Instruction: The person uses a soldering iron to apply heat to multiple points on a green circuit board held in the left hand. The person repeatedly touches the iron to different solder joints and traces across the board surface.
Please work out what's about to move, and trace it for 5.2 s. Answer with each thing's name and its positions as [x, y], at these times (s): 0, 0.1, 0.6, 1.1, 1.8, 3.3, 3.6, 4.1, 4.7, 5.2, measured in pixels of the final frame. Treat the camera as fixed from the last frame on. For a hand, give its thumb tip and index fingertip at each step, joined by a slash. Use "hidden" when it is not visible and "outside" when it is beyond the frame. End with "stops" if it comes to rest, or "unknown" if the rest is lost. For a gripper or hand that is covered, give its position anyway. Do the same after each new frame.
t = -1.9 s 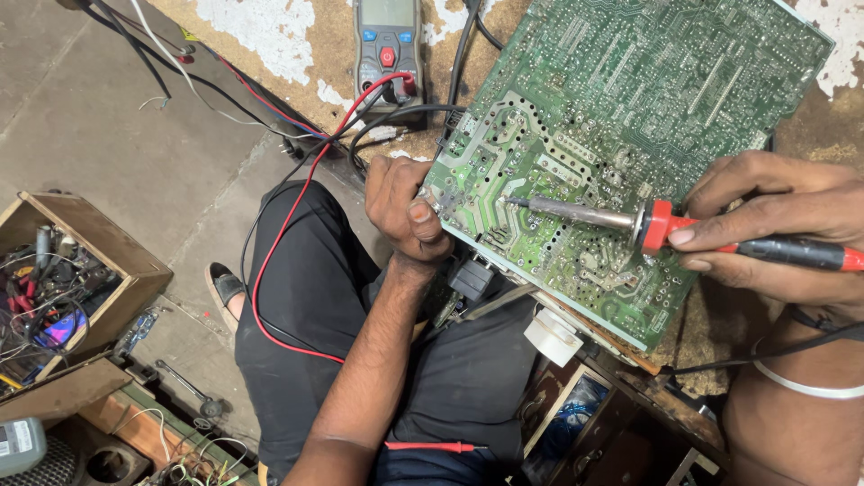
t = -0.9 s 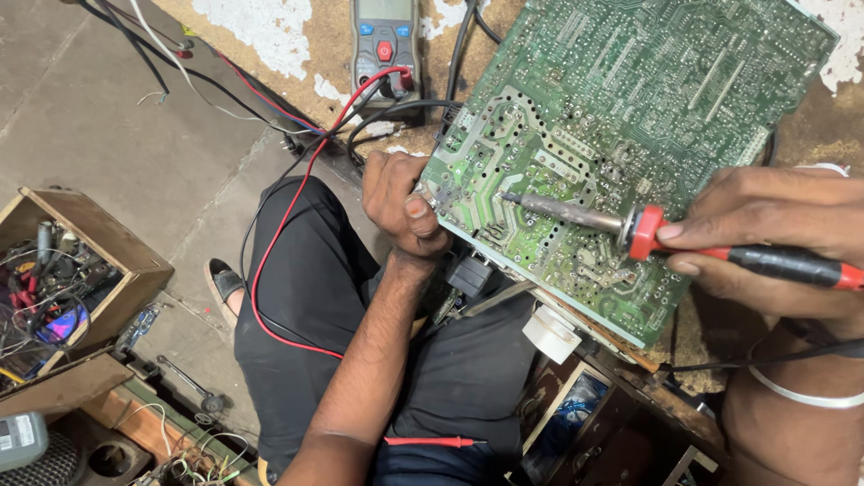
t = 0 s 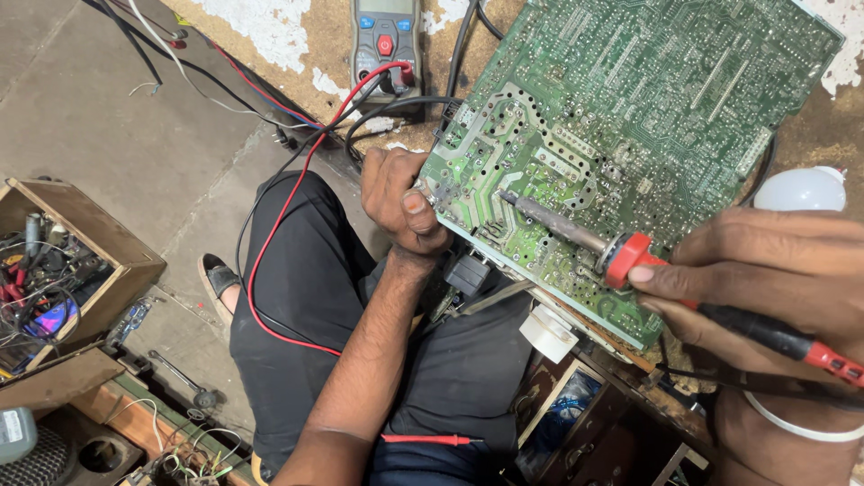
red and black soldering iron: [651, 271] [649, 273] [644, 273] [652, 210] [648, 179] [678, 221] [687, 221] [694, 225] [700, 201] [691, 205]
green circuit board: [626, 143] [626, 143] [624, 144] [631, 137] [640, 116] [630, 132] stops
left hand: [412, 195]/[430, 163] [413, 195]/[431, 163] [410, 191]/[428, 162] [423, 178]/[429, 161] [425, 162]/[433, 147] [419, 186]/[436, 159] [422, 186]/[438, 159] stops
right hand: [648, 303]/[647, 271] [646, 299]/[647, 270] [633, 296]/[639, 265] [652, 226]/[635, 217] [639, 194]/[614, 176] [675, 245]/[678, 211] [682, 245]/[680, 209] [694, 257]/[682, 219] [698, 230]/[703, 189] [694, 232]/[693, 192]

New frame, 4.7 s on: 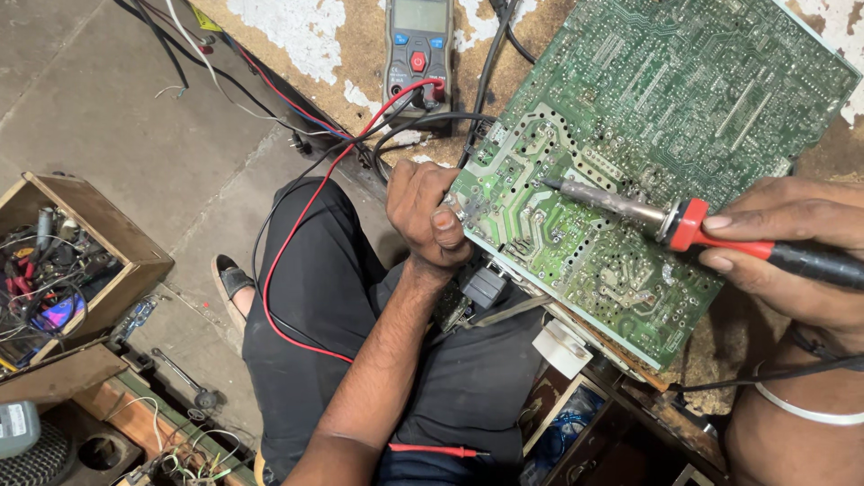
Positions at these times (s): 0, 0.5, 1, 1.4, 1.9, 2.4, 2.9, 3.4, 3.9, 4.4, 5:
red and black soldering iron: [713, 232] [704, 236] [714, 234] [714, 233] [722, 244] [685, 265] outside outside outside outside [856, 128]
green circuit board: [652, 161] [650, 163] [649, 163] [646, 165] [654, 165] [647, 165] [579, 149] [564, 140] [593, 154] [633, 164] [638, 172]
left hand: [443, 209]/[459, 179] [442, 213]/[457, 180] [442, 213]/[456, 180] [439, 210]/[458, 183] [445, 208]/[466, 189] [441, 203]/[459, 179] [406, 182]/[419, 149] [397, 180]/[403, 157] [421, 193]/[432, 158] [445, 207]/[462, 174] [457, 209]/[460, 190]
right hand: [710, 260]/[716, 221] [706, 262]/[707, 223] [708, 256]/[721, 220] [718, 259]/[719, 225] [724, 278]/[719, 242] [683, 297]/[682, 263] outside outside outside outside [847, 129]/[858, 116]

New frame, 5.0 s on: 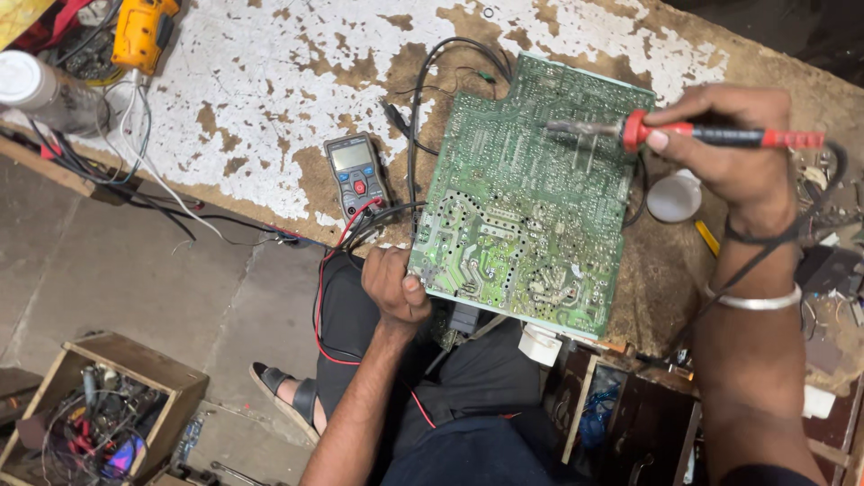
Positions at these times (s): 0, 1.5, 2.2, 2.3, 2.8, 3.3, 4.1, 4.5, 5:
red and black soldering iron: [653, 131] [611, 110] stops
right hand: [647, 134]/[653, 122] [613, 120]/[617, 104] [617, 124]/[619, 106] [616, 125]/[618, 107] [618, 124]/[618, 105] [619, 126]/[617, 104] [612, 125]/[611, 105] stops

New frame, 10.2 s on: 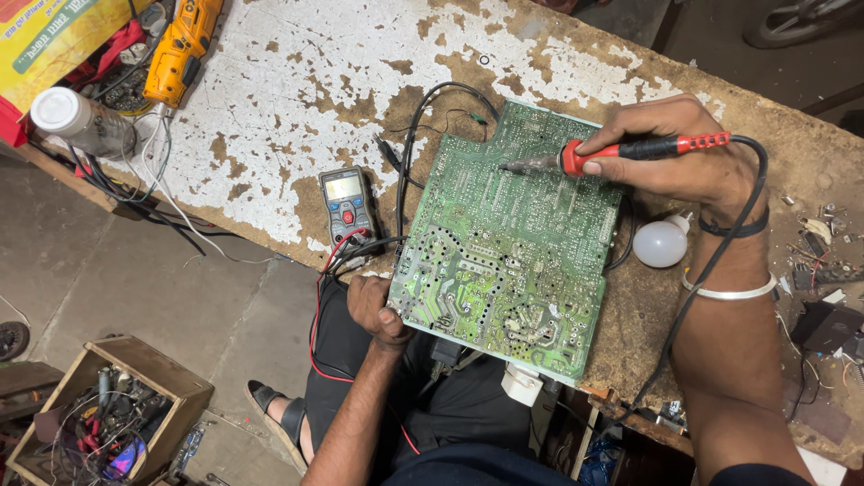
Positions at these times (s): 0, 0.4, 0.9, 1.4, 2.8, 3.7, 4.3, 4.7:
red and black soldering iron: [593, 155] [594, 154] [590, 154] [593, 152] [551, 182] [549, 180] [557, 183] [558, 182]
right hand: [598, 173]/[590, 155] [597, 171]/[590, 154] [593, 170]/[586, 153] [593, 170]/[587, 152] [558, 200]/[551, 181] [554, 202]/[545, 183] [562, 201]/[551, 183] [562, 203]/[553, 184]

